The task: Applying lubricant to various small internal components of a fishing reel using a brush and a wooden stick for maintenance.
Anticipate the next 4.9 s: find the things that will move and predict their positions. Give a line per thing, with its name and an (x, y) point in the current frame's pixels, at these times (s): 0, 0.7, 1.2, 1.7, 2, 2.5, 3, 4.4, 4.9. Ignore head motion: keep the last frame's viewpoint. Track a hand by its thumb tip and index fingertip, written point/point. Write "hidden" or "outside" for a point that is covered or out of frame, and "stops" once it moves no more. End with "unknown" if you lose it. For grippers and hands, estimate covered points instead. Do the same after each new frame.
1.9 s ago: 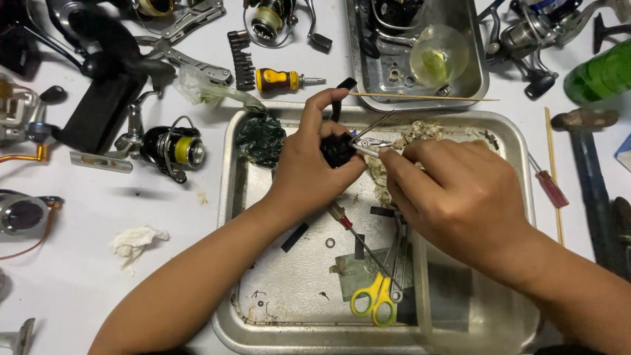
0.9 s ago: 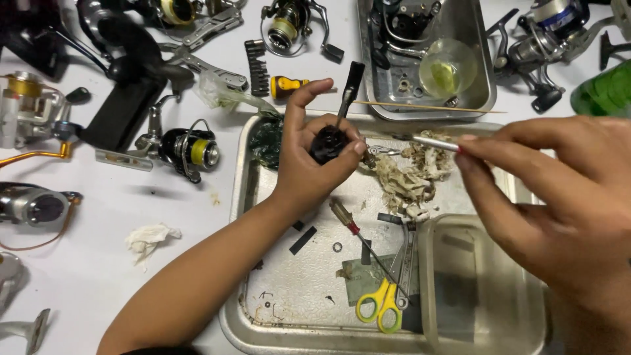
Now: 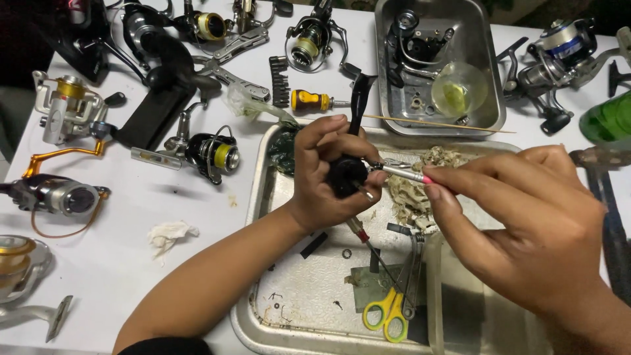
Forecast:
black fishing reel body: (347, 175) (341, 162) (338, 155) (338, 152) (338, 146) (341, 148) (354, 154) (357, 158) (355, 159)
small red-handled brush: (426, 179) (390, 180) (374, 173) (386, 169) (541, 171) (544, 195) (521, 191) hidden hidden
left hand: (378, 174)/(343, 128) (377, 162)/(334, 108) (372, 150)/(331, 101) (375, 158)/(329, 98) (367, 141)/(328, 90) (369, 141)/(336, 93) (384, 157)/(354, 98) (388, 166)/(365, 101) (388, 167)/(363, 99)
right hand: (431, 179)/(430, 179) (391, 178)/(399, 184) (377, 163)/(403, 201) (392, 165)/(407, 181) (553, 189)/(550, 153) (542, 201)/(539, 189) (527, 193)/(530, 183) (405, 96)/(414, 88) (399, 100)/(407, 89)

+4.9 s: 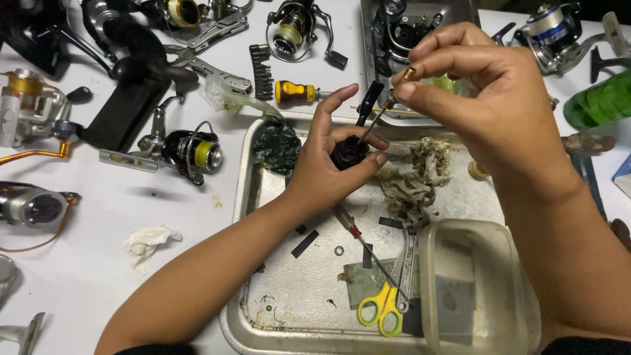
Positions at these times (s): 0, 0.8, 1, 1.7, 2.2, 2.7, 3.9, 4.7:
black fishing reel body: (350, 153) (349, 152) (348, 152) (345, 150) (339, 154) (345, 159) (350, 169) (353, 164)
small brass pinion gear: (402, 82) (394, 81) (386, 89) (367, 117) (356, 137) (356, 154) (360, 167) (363, 162)
left hand: (385, 160)/(357, 89) (385, 162)/(355, 89) (384, 161)/(354, 86) (379, 161)/(350, 82) (378, 164)/(329, 76) (379, 166)/(335, 81) (380, 182)/(347, 97) (382, 179)/(353, 93)
right hand: (396, 89)/(405, 77) (388, 88)/(396, 76) (379, 98)/(388, 82) (361, 128)/(369, 117) (351, 154)/(356, 136) (364, 160)/(364, 145) (366, 176)/(369, 164) (366, 177)/(366, 154)

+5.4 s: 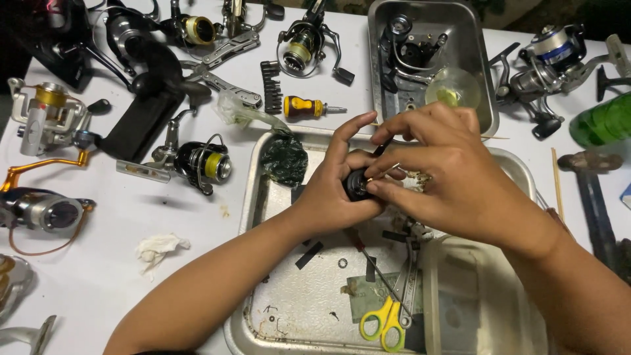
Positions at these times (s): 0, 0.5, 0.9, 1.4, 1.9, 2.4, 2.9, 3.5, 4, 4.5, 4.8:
black fishing reel body: (359, 183) (357, 179) (363, 192) (367, 201) (350, 173) (350, 207) (342, 201) (327, 193) (315, 183) (316, 178) (322, 147)
small brass pinion gear: (369, 181) (368, 177) (373, 197) (373, 201) (351, 170) (352, 205) (342, 198) (327, 190) (314, 179) (313, 173) (319, 143)
dirty crumpled rag: (418, 179) (418, 179) (418, 179) (418, 179) (418, 179) (418, 179) (418, 179) (418, 179) (418, 179) (419, 192) (423, 185)
left hand: (389, 200)/(374, 116) (388, 193)/(368, 113) (390, 215)/(376, 126) (396, 219)/(380, 127) (386, 187)/(346, 99) (378, 228)/(358, 145) (367, 214)/(345, 140) (358, 199)/(323, 132) (344, 185)/(303, 120) (348, 184)/(309, 116) (359, 150)/(313, 76)
right hand: (370, 193)/(368, 173) (366, 188)/(369, 172) (394, 210)/(388, 178) (418, 213)/(414, 195) (492, 178)/(496, 164) (575, 205)/(578, 192) (606, 240)/(606, 226) (503, 210)/(511, 200) (459, 209)/(450, 187) (427, 209)/(421, 207) (411, 209)/(410, 200)

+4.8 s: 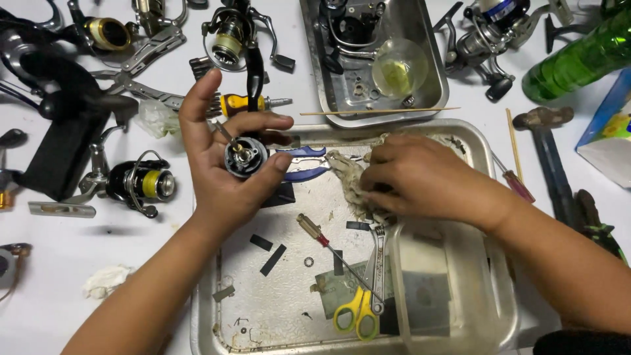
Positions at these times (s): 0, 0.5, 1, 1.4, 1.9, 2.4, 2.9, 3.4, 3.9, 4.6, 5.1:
black fishing reel body: (246, 157) (278, 175) (280, 177) (281, 182) (280, 182) (281, 183) (281, 184) (283, 184) (280, 177) (259, 159) (247, 157)
thin wooden stick: (380, 111) (363, 110) (497, 95) (399, 153) (419, 199) (416, 212) (376, 232) (381, 203) (365, 156) (415, 98) (432, 119)
small brass pinion gear: (242, 153) (281, 174) (286, 176) (289, 182) (289, 183) (289, 185) (289, 186) (291, 186) (286, 176) (259, 155) (244, 152)
left hand: (289, 153)/(218, 78) (318, 184)/(271, 104) (320, 191)/(286, 109) (319, 193)/(289, 114) (320, 199)/(288, 117) (319, 201)/(287, 119) (320, 199)/(290, 121) (320, 196)/(290, 115) (315, 181)/(283, 104) (289, 156)/(248, 91) (278, 150)/(226, 90)
right hand: (367, 198)/(366, 188) (364, 114)/(362, 111) (517, 81)/(491, 68) (387, 164)/(404, 127) (362, 196)/(347, 192) (360, 197)/(336, 191) (324, 213)/(334, 205) (339, 205)/(349, 186) (386, 157)/(421, 125) (393, 136)/(403, 120) (413, 137)/(426, 118)

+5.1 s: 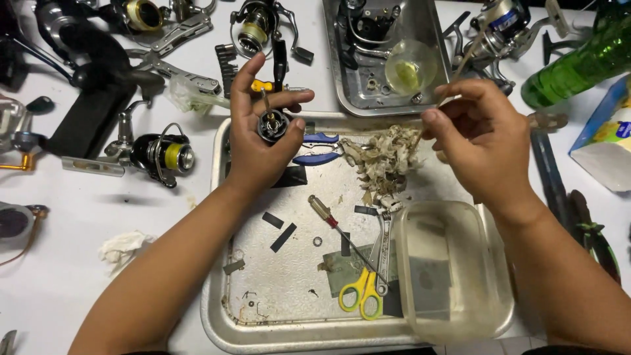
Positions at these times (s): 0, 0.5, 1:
thin wooden stick: (449, 89) (340, 146) (336, 133)
left hand: (302, 121)/(261, 60) (308, 127)/(270, 64) (313, 125)/(277, 61)
right hand: (426, 116)/(439, 99) (351, 168)/(345, 139) (400, 69)/(400, 71)

